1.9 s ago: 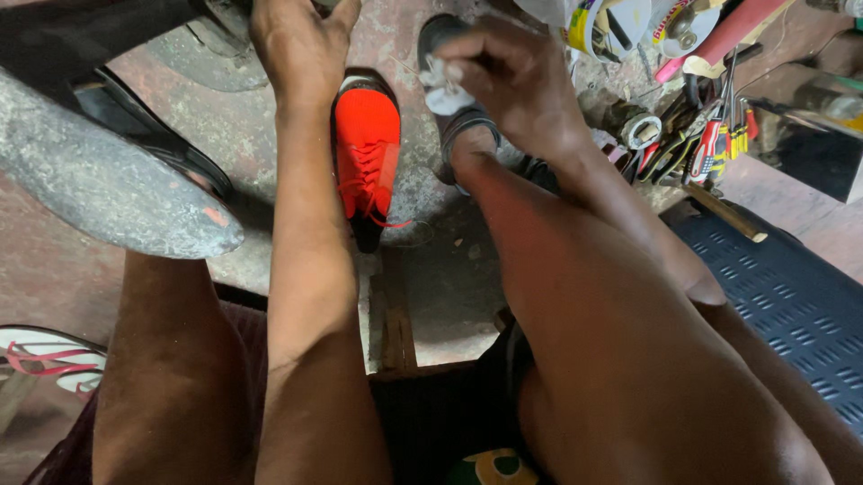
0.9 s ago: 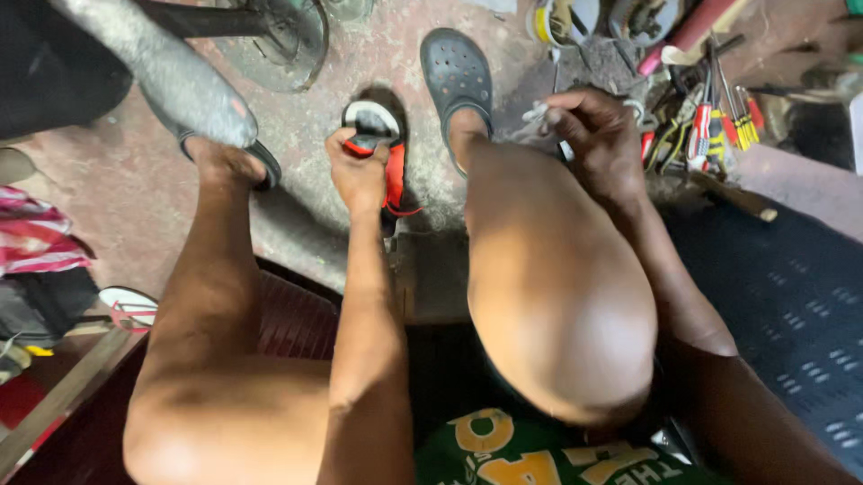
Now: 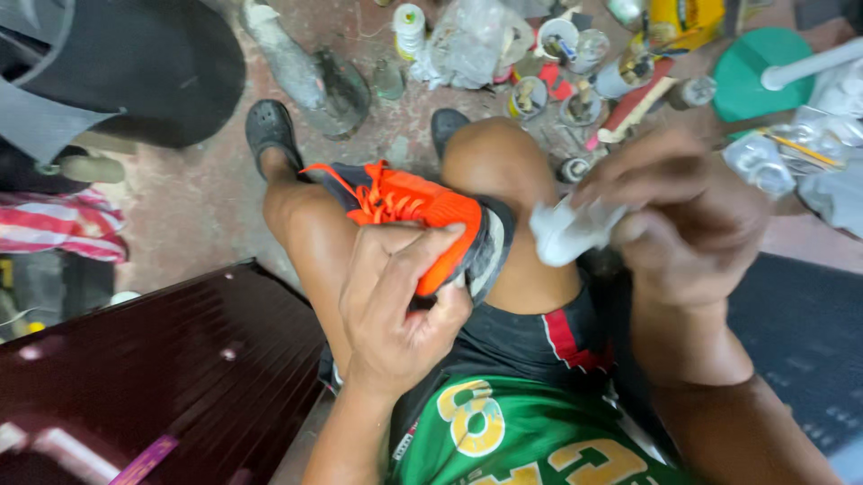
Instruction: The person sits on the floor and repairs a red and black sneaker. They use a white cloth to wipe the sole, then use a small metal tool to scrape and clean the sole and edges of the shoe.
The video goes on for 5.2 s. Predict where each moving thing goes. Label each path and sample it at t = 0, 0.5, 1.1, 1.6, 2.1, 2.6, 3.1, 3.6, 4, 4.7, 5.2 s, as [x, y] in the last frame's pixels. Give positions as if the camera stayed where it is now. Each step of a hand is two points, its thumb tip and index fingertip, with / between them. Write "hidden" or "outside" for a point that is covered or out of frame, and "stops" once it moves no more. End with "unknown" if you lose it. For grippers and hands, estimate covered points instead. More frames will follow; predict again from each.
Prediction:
red and black sneaker: [411, 218] [378, 252] [391, 272] [403, 264] [395, 267] [366, 286] [356, 306] [403, 287] [421, 255] [435, 179] [418, 188]
small white cloth: [569, 229] [464, 259] [489, 249] [476, 234] [433, 232] [494, 195] [398, 247] [465, 217] [518, 154] [518, 225] [513, 229]
left hand: [451, 270]/[446, 224] [451, 274]/[434, 241] [457, 280]/[443, 255] [446, 267]/[426, 222] [443, 256]/[416, 198] [395, 235]/[410, 190] [384, 237]/[399, 197] [392, 237]/[403, 198] [392, 236]/[394, 197] [420, 246]/[375, 204] [449, 260]/[404, 214]
right hand: [623, 219]/[612, 195] [468, 278]/[475, 254] [482, 262]/[484, 249] [468, 250]/[473, 241] [456, 249]/[456, 233] [436, 298]/[429, 283] [419, 286]/[416, 274] [470, 230]/[464, 213] [529, 166]/[532, 154] [513, 208]/[518, 197] [529, 180]/[540, 164]

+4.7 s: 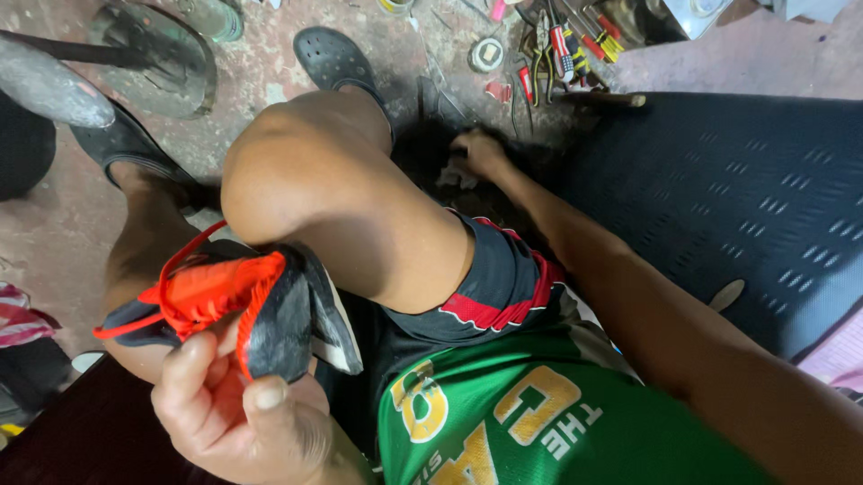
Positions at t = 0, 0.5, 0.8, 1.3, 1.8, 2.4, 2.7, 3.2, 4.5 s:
red and black sneaker: [249, 307] [273, 266] [261, 259] [271, 313] [251, 345] [245, 330] [244, 321] [252, 299] [274, 305]
small metal scraping tool: hidden hidden hidden hidden [325, 390] [274, 317] [289, 301] [285, 301] [296, 297]
left hand: [268, 389]/[204, 347] [335, 344]/[263, 315] [354, 323]/[289, 298] [337, 338]/[288, 314] [291, 382]/[227, 363] [281, 344]/[211, 312] [285, 334]/[217, 306] [297, 313]/[251, 279] [261, 292]/[257, 280]
right hand: [444, 158]/[446, 143] [452, 117]/[458, 94] [446, 114]/[451, 101] [433, 76]/[424, 71] [370, 386]/[338, 365] [314, 328]/[294, 312] [322, 311]/[301, 298] [311, 306]/[304, 293] [321, 307]/[324, 291]

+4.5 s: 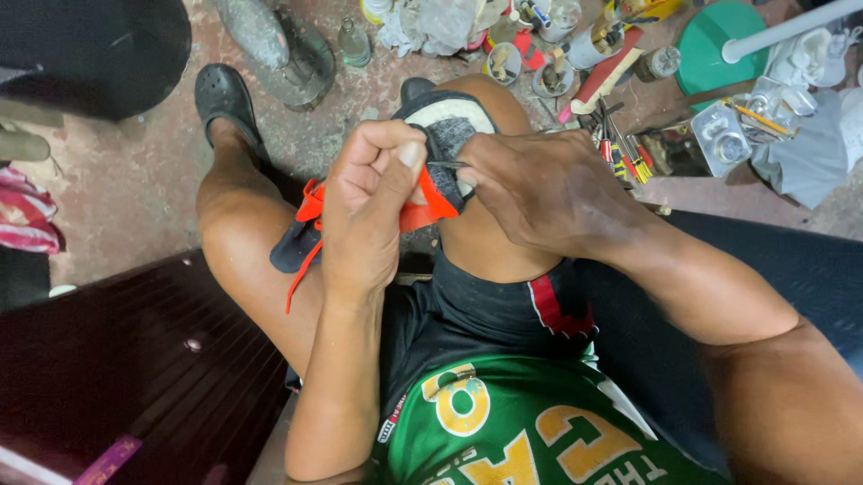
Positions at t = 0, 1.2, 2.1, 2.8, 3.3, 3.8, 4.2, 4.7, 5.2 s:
red and black sneaker: [421, 168] [430, 172] [434, 170] [439, 169] [440, 173] [437, 175] [437, 178] [437, 174] [440, 170]
small metal scraping tool: [449, 164] [459, 196] [459, 177] [465, 203] [468, 214] [457, 204] [457, 206] [463, 209] [455, 207]
left hand: [419, 150]/[421, 139] [430, 161]/[441, 144] [434, 197]/[434, 166] [442, 205]/[450, 186] [435, 211]/[454, 190] [436, 211]/[450, 193] [442, 218]/[452, 193] [433, 211]/[446, 189] [426, 211]/[442, 189]
right hand: [466, 181]/[476, 167] [482, 207]/[488, 186] [483, 192]/[484, 175] [500, 215]/[500, 193] [499, 218]/[497, 198] [491, 218]/[491, 196] [496, 219]/[493, 199] [490, 224]/[491, 201] [489, 224]/[485, 200]

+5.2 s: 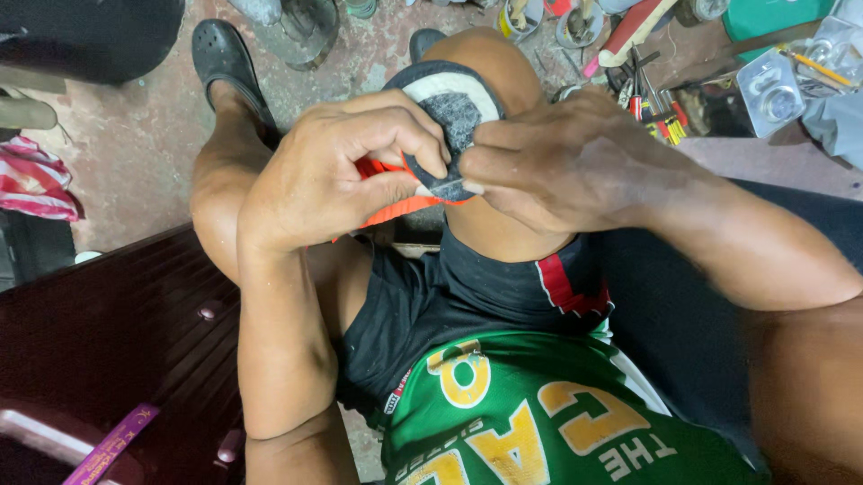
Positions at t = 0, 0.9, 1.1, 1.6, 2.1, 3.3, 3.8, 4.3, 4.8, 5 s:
small metal scraping tool: [449, 182] [445, 186] [449, 201] [444, 179] [441, 185] [443, 198] [441, 185] [430, 180] [431, 176] [450, 186]
left hand: [417, 187]/[431, 163] [415, 198]/[436, 169] [413, 193]/[434, 167] [420, 192]/[422, 165] [421, 200]/[428, 170] [418, 192]/[438, 169] [414, 195]/[437, 168] [430, 212]/[414, 154] [435, 207]/[409, 169] [433, 204]/[409, 170]

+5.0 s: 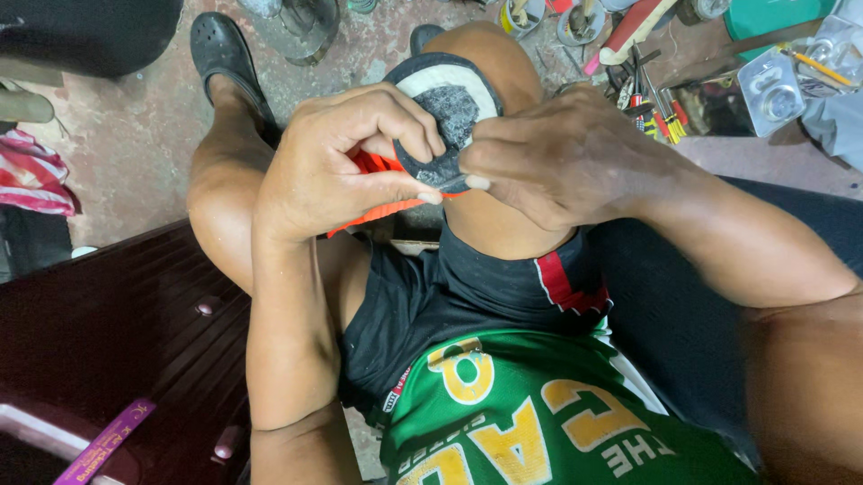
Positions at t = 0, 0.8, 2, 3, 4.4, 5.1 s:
red and black sneaker: [431, 135] [421, 158] [403, 141] [317, 161] [357, 168] [358, 164]
small metal scraping tool: [456, 179] [455, 155] [472, 158] [399, 178] [417, 189] [413, 192]
left hand: [439, 197]/[417, 161] [426, 161]/[437, 145] [416, 179]/[398, 159] [331, 207]/[315, 173] [385, 171]/[399, 173] [390, 171]/[396, 167]
right hand: [482, 192]/[472, 165] [488, 166]/[481, 140] [478, 167]/[478, 156] [411, 188]/[404, 176] [438, 196]/[435, 185] [445, 206]/[444, 197]

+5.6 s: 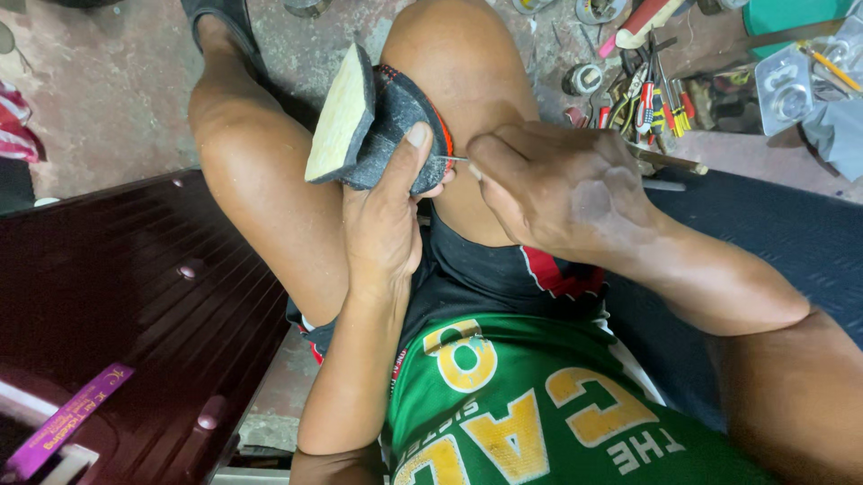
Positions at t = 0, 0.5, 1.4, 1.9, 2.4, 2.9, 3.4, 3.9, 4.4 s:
small metal scraping tool: [454, 159] [454, 169] [451, 167] [453, 160] [455, 184] [442, 167] [448, 172] [473, 151] [449, 166]
left hand: [418, 136]/[423, 134] [421, 134]/[425, 130] [417, 128]/[428, 127] [415, 127]/[429, 130] [407, 126]/[423, 130] [396, 120]/[421, 130] [402, 122]/[420, 126] [384, 128]/[423, 138] [342, 137]/[413, 166]
right hand: [480, 179]/[490, 173] [481, 182]/[491, 173] [483, 184]/[493, 172] [484, 186]/[495, 174] [483, 183]/[486, 169] [472, 180]/[475, 169] [477, 184]/[487, 173] [488, 170]/[490, 153] [432, 185]/[432, 147]

